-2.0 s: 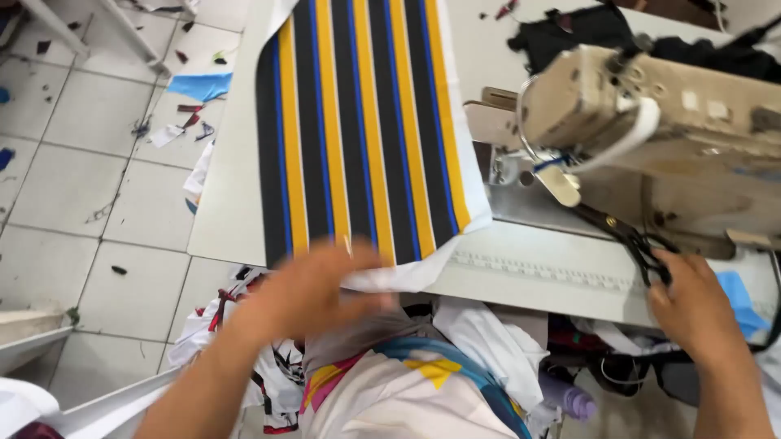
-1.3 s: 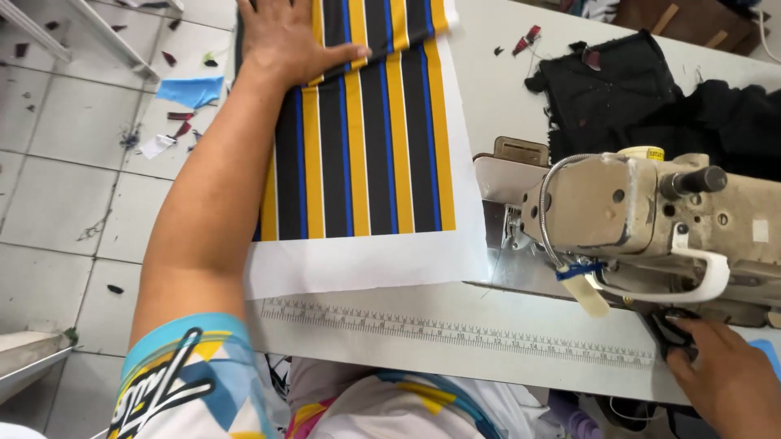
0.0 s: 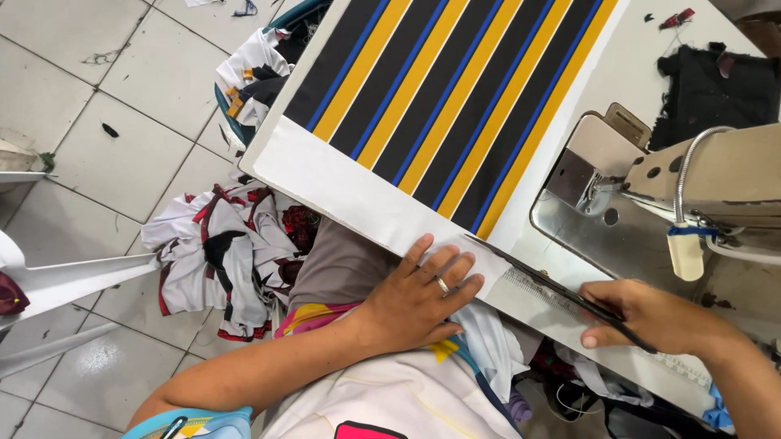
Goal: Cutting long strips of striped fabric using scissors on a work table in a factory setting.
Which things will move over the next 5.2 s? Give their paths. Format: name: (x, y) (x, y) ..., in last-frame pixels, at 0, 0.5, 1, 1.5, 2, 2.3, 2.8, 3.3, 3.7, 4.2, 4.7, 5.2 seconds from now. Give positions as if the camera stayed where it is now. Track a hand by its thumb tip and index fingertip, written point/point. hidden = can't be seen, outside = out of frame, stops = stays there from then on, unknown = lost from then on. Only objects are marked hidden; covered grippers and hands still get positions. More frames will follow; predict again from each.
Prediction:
black tailor scissors: (564, 294) (506, 253) (463, 214) (408, 171) (387, 173) (498, 242) (485, 267) (524, 241) (463, 371) (402, 322) (400, 323) (407, 277)
black, yellow and blue striped fabric: (445, 104) (446, 90) (456, 57) (450, 29) (456, 24) (521, 95) (504, 119) (490, 99) (493, 135) (475, 160) stops
white fabric edge strip: (372, 207) (385, 202) (409, 196) (421, 195) (451, 245) hidden hidden hidden hidden hidden hidden hidden
left hand: (458, 330)/(477, 281) (455, 326)/(477, 280) (454, 326)/(477, 278) (451, 329)/(476, 277) (452, 352)/(489, 317) (422, 310)/(431, 303) outside outside (386, 224)/(409, 126) (382, 222)/(400, 123) (383, 218)/(399, 117) (379, 222)/(397, 115)
right hand: (572, 334)/(610, 320) (516, 297)/(562, 282) (477, 262)/(521, 245) (423, 216)/(465, 209) (390, 212)/(435, 201) (495, 298)/(515, 286) (477, 308)/(493, 305) (492, 286)/(504, 285) (471, 420)/(454, 429) (388, 364)/(384, 368) (368, 360)/(391, 380) (380, 307)/(396, 333)

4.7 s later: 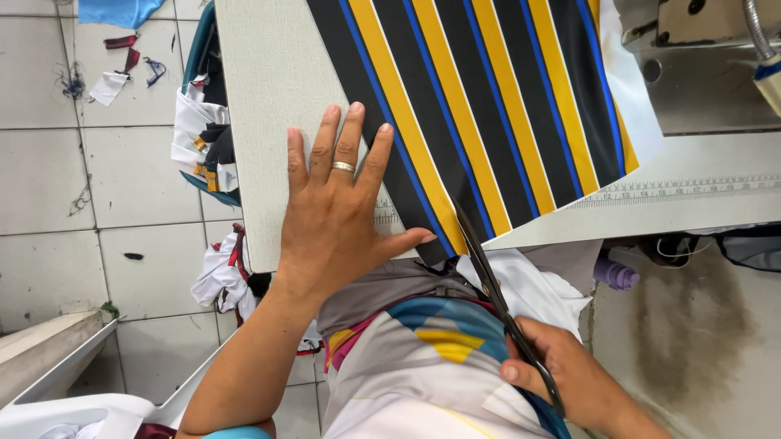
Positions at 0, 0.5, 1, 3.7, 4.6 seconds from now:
black tailor scissors: (500, 307) (486, 269) (560, 306) (755, 66) outside
left hand: (434, 236)/(390, 131) (431, 241)/(387, 131) (433, 243)/(388, 134) (440, 207)/(376, 127) (448, 204)/(386, 126)
right hand: (494, 361)/(523, 363) (481, 319)/(506, 324) (549, 350)/(557, 328) (748, 195)/(755, 169) (754, 181)/(749, 155)

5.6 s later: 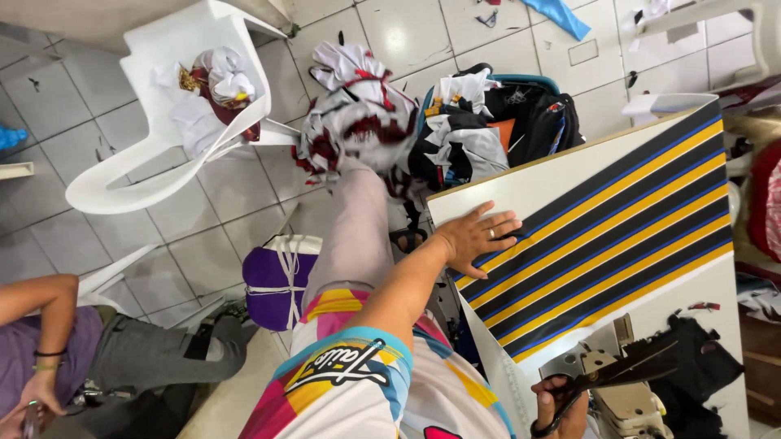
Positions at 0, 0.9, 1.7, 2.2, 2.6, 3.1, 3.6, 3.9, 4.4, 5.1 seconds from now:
black tailor scissors: (592, 380) (488, 331) (478, 300) (480, 274) (509, 265) (539, 244) (572, 230) (585, 219) (608, 207) (443, 327)
left hand: (485, 277)/(516, 238) (475, 259)/(511, 228) (469, 260)/(512, 237) (468, 263)/(514, 238) (464, 264)/(515, 239) (465, 264)/(518, 240) (467, 264)/(523, 239) (466, 262)/(520, 237) (465, 261)/(519, 237) (472, 273)/(526, 250)
right hand: (547, 386)/(554, 382) (453, 345)/(447, 361) (462, 311)/(450, 319) (458, 273)/(453, 287) (488, 262)/(478, 279) (510, 244)/(501, 263) (543, 223)/(532, 243) (556, 215)/(546, 237) (585, 205)/(566, 227) (421, 342)/(414, 347)

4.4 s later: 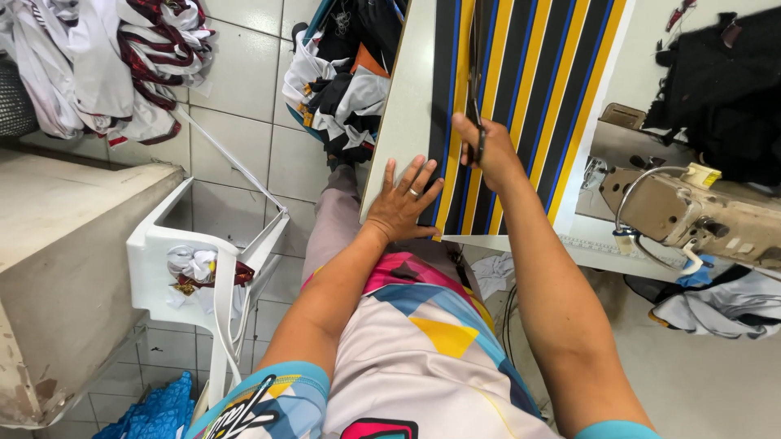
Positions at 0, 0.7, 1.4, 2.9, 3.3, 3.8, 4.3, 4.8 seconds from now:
black tailor scissors: (473, 88) (481, 278) (467, 262) (487, 187) (494, 159) (501, 120) (510, 86) (522, 118)
left hand: (436, 230)/(446, 179) (450, 232)/(463, 178) (452, 234)/(457, 171) (449, 236)/(459, 175) (449, 238)/(459, 175) (449, 236)/(459, 175) (447, 235)/(457, 175) (459, 227)/(467, 173)
right hand: (452, 113)/(464, 140) (474, 309)/(476, 313) (450, 276)/(460, 282) (462, 211)/(475, 224) (467, 187)/(481, 202) (473, 146)/(485, 167) (485, 105)/(493, 134) (508, 140)/(509, 167)

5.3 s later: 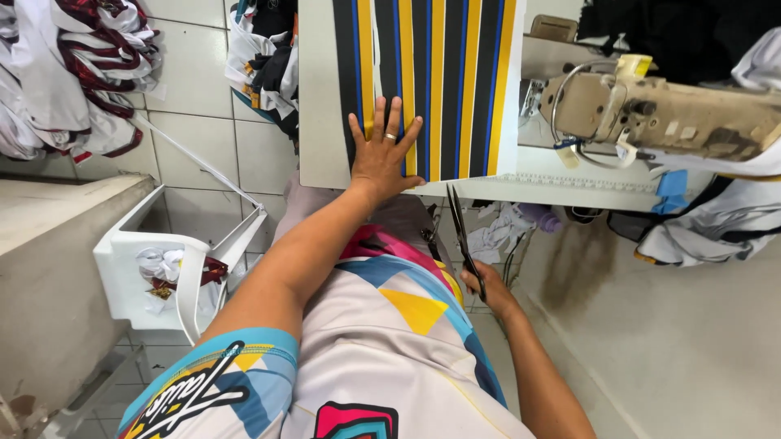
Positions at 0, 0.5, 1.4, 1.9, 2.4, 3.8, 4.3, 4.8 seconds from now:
black tailor scissors: (464, 244) (439, 218) (441, 169) (444, 123) (446, 80) outside (484, 98) (456, 166)
right hand: (459, 272)/(464, 280) (424, 243)/(438, 254) (416, 195)/(432, 208) (422, 144)/(437, 164) (420, 103)/(436, 128) outside/(440, 28) (455, 107)/(473, 114) (444, 197)/(462, 185)

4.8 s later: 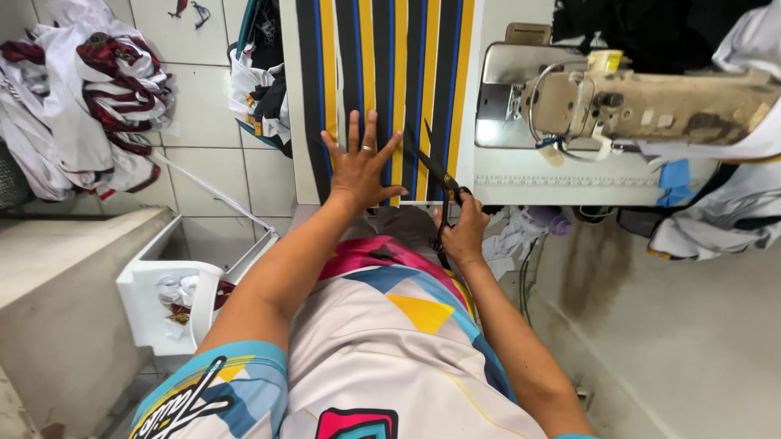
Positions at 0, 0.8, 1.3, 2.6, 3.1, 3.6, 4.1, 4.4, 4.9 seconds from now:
black tailor scissors: (447, 180) (466, 274) (429, 251) (434, 204) (432, 169) (437, 136) (440, 102) (444, 73) (440, 36)
left hand: (403, 193)/(402, 132) (409, 212)/(415, 159) (410, 213)/(411, 156) (406, 212)/(405, 152) stops
right hand: (437, 211)/(454, 199) (465, 288)/(455, 297) (415, 264)/(420, 268) (414, 222)/(429, 234) (411, 185)/(425, 201) (414, 153)/(430, 172) (415, 125)/(434, 144) (418, 88)/(436, 114) (415, 48)/(432, 76)

